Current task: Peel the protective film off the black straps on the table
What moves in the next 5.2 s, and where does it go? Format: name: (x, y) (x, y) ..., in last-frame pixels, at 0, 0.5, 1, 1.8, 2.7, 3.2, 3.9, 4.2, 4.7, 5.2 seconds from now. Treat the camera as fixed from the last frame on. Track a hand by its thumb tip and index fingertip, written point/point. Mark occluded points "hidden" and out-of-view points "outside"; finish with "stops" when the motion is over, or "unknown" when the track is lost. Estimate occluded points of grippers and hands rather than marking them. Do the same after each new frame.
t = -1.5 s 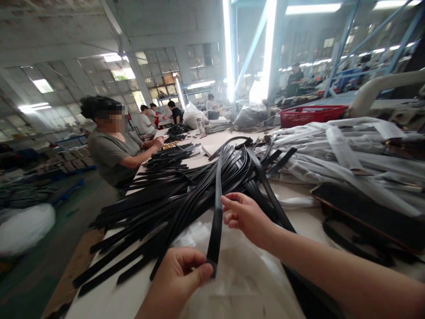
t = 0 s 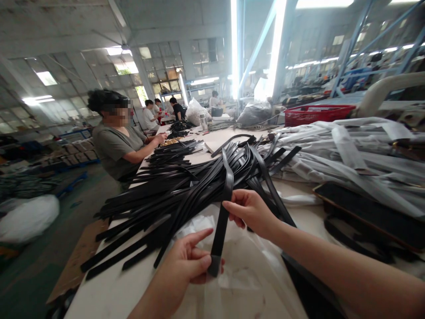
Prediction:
black strap: (228, 191) (229, 191) (229, 192) (221, 201) (219, 211) (217, 222) (221, 219) (221, 221) (220, 233) (217, 247)
clear plastic sleeve: (212, 292) (204, 290) (195, 292) (212, 283) (204, 275) (205, 301) (209, 274) (210, 270) (198, 318) (207, 281)
left hand: (221, 257)/(211, 230) (216, 245)/(208, 225) (213, 243)/(204, 226) (217, 242)/(202, 219) (214, 240)/(198, 217) (213, 240)/(197, 216) (211, 233)/(211, 231) (214, 241)/(226, 273) (211, 237)/(226, 267) (214, 235)/(225, 265)
right hand: (220, 203)/(231, 212) (221, 208)/(231, 215) (220, 209)/(228, 217) (216, 206)/(215, 218) (213, 235)/(211, 241) (213, 219)/(215, 231) (217, 239)/(215, 240) (229, 187)/(214, 194) (219, 216)/(208, 215) (219, 218)/(209, 223)

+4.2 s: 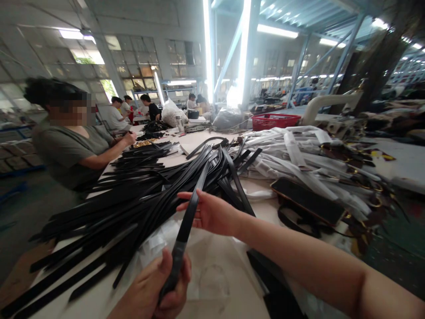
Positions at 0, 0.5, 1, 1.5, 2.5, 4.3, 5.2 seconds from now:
black strap: (186, 226) (185, 238) (181, 253) (171, 267) hidden hidden hidden
clear plastic sleeve: (171, 279) outside (167, 293) outside hidden hidden hidden
left hand: (176, 248)/(189, 279) (174, 244)/(190, 273) (176, 242)/(190, 270) (167, 242)/(183, 269) unknown
right hand: (196, 190)/(181, 198) (183, 221)/(173, 222) (182, 223)/(174, 229) (175, 246)/(165, 245) (192, 303)/(183, 298) (179, 263)/(162, 255) (181, 237)/(192, 250)

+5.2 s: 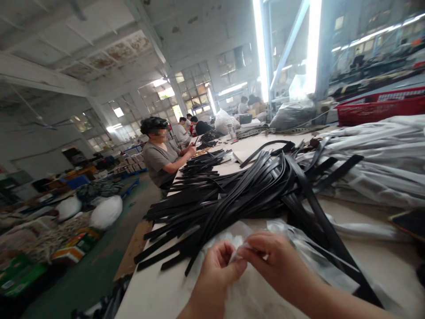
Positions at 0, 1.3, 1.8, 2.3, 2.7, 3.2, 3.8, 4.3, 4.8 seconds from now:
black strap: hidden hidden (234, 187) (248, 183) (250, 185) (245, 196) (257, 194) (255, 194) (248, 202)
clear plastic sleeve: (236, 270) outside (219, 294) (219, 302) (225, 284) (219, 280) (222, 287) (224, 290) (232, 292)
left hand: (248, 259)/(236, 261) (242, 296)/(235, 297) (228, 274)/(220, 278) (237, 269)/(217, 270) (232, 248)/(234, 250) (231, 247)/(228, 263) (236, 260)/(220, 269) (239, 264)/(220, 269) (242, 262)/(243, 271)
right hand: (240, 250)/(253, 269) (207, 233)/(200, 226) (218, 229)/(215, 231) (242, 227)/(242, 223) (250, 230)/(240, 211) (250, 246)/(236, 236) (245, 233)/(240, 219) (245, 241)/(235, 228) (243, 250)/(232, 242)

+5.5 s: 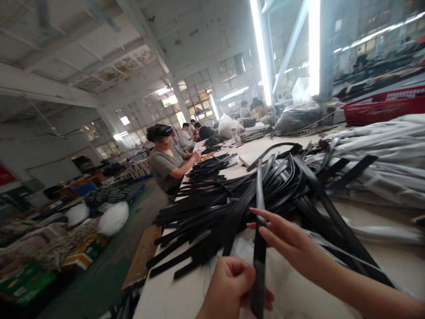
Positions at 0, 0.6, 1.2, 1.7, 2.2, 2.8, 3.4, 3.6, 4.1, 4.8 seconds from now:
black strap: (260, 208) (257, 215) (263, 222) (262, 228) (260, 227) (262, 229) (263, 242) (263, 243) (277, 247) (271, 251)
clear plastic sleeve: (258, 294) (263, 300) (270, 302) (260, 299) (252, 290) (254, 294) (271, 318) (272, 311) (273, 315) (271, 308)
left hand: (255, 264)/(260, 279) (256, 260)/(261, 275) (266, 270)/(268, 292) (254, 258)/(266, 279) (255, 261)/(268, 279) (255, 261)/(271, 287) (275, 295)/(267, 303) (272, 295)/(256, 285) (282, 307)/(257, 295) (273, 284)/(257, 286)
right hand: (259, 235)/(248, 216) (259, 258)/(243, 250) (261, 221)/(256, 213) (260, 230)/(255, 221) (259, 233)/(253, 227) (261, 234)/(254, 230) (261, 239)/(255, 238) (260, 236)/(255, 209) (266, 222)/(260, 221) (264, 220)/(254, 225)

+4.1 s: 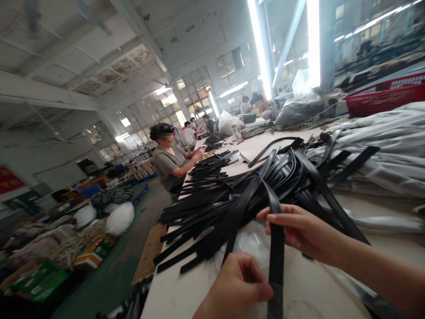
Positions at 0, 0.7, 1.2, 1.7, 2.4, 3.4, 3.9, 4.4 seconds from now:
black strap: (277, 239) (272, 243) (268, 250) (268, 251) (266, 275) (263, 277) outside hidden
clear plastic sleeve: (275, 303) (273, 297) (270, 301) (270, 296) (263, 316) (263, 293) outside hidden
left hand: (282, 295)/(260, 286) (274, 275)/(259, 277) (270, 270)/(258, 276) (267, 266)/(256, 274) (262, 263)/(255, 271) (261, 276)/(272, 276) outside (130, 298)/(119, 275)
right hand: (266, 216)/(260, 215) (264, 214)/(255, 220) (262, 221)/(255, 225) (260, 225)/(264, 235) (263, 225)/(262, 232) (261, 219)/(268, 230) (264, 256)/(252, 242) (259, 239)/(253, 233)

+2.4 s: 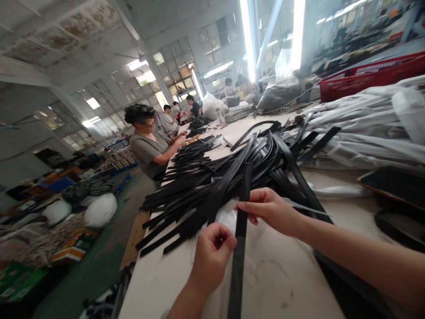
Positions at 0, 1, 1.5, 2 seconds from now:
black strap: (239, 248) (237, 250) outside hidden
clear plastic sleeve: (236, 282) (236, 264) outside hidden
left hand: (237, 237)/(230, 246) (234, 250)/(245, 247) outside (107, 289)/(92, 270)
right hand: (239, 204)/(238, 211) (237, 199)/(244, 208) (238, 233)/(228, 221) (235, 217)/(230, 212)

